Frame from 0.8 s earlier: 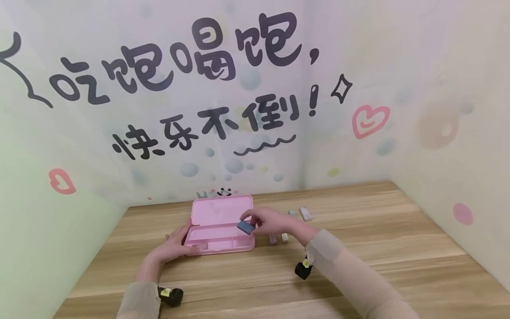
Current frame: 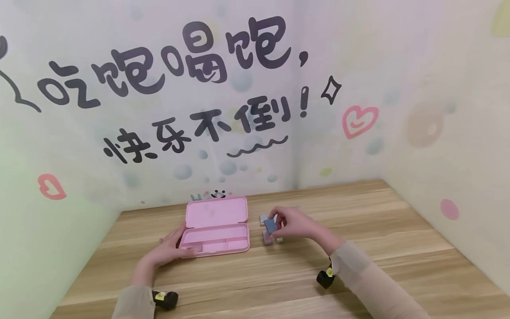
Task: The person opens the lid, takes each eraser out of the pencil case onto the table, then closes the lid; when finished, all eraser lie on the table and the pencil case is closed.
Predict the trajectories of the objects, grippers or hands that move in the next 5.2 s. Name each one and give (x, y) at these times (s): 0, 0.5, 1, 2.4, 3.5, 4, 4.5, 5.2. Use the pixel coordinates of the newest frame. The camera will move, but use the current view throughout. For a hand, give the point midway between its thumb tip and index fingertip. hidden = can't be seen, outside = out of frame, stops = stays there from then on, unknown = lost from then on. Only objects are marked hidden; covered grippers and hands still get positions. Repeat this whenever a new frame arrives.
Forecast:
dark blue eraser: (270, 226) (285, 226) (287, 229) (290, 234) stops
right hand: (270, 228) (283, 227) (286, 229) (268, 227) (204, 238) (198, 245) (193, 245) (192, 247)

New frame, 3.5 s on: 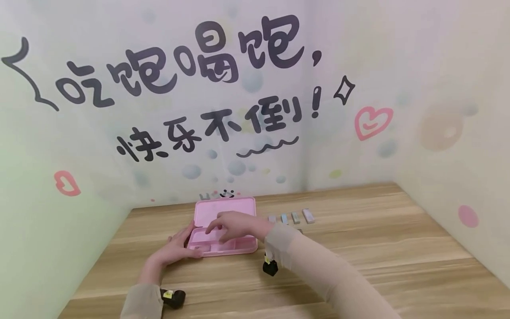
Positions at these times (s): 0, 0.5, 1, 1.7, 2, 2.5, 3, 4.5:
pink eraser: (204, 247) (204, 247) (204, 247) (204, 246) (203, 246) (208, 239) (220, 231) (278, 225)
right hand: (213, 238) (206, 244) (202, 244) (200, 246) (203, 247) (208, 239) (220, 231) (278, 226)

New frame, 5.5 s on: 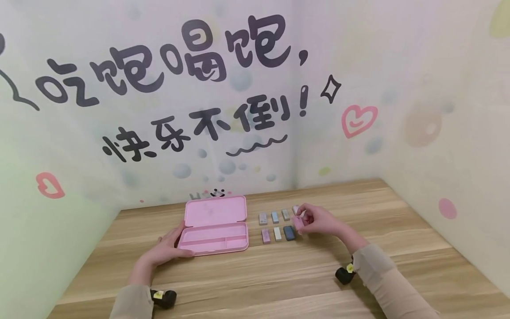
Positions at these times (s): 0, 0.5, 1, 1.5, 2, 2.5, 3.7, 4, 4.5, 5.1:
right hand: (297, 224) (300, 228) (300, 230) (301, 230) (288, 213) (259, 194) (241, 194) (238, 194) (236, 193) (231, 210)

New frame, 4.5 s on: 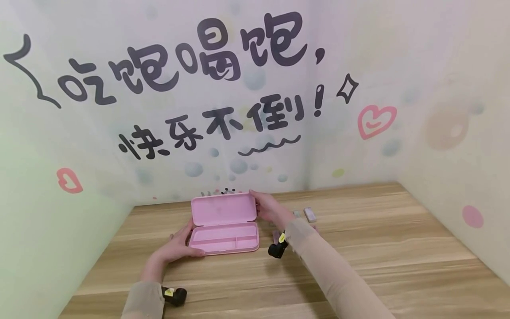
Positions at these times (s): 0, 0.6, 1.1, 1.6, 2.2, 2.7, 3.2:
pink pencil case: (224, 225) (223, 231) (222, 237) stops
right hand: (247, 193) (242, 210) (240, 225) (241, 238) stops

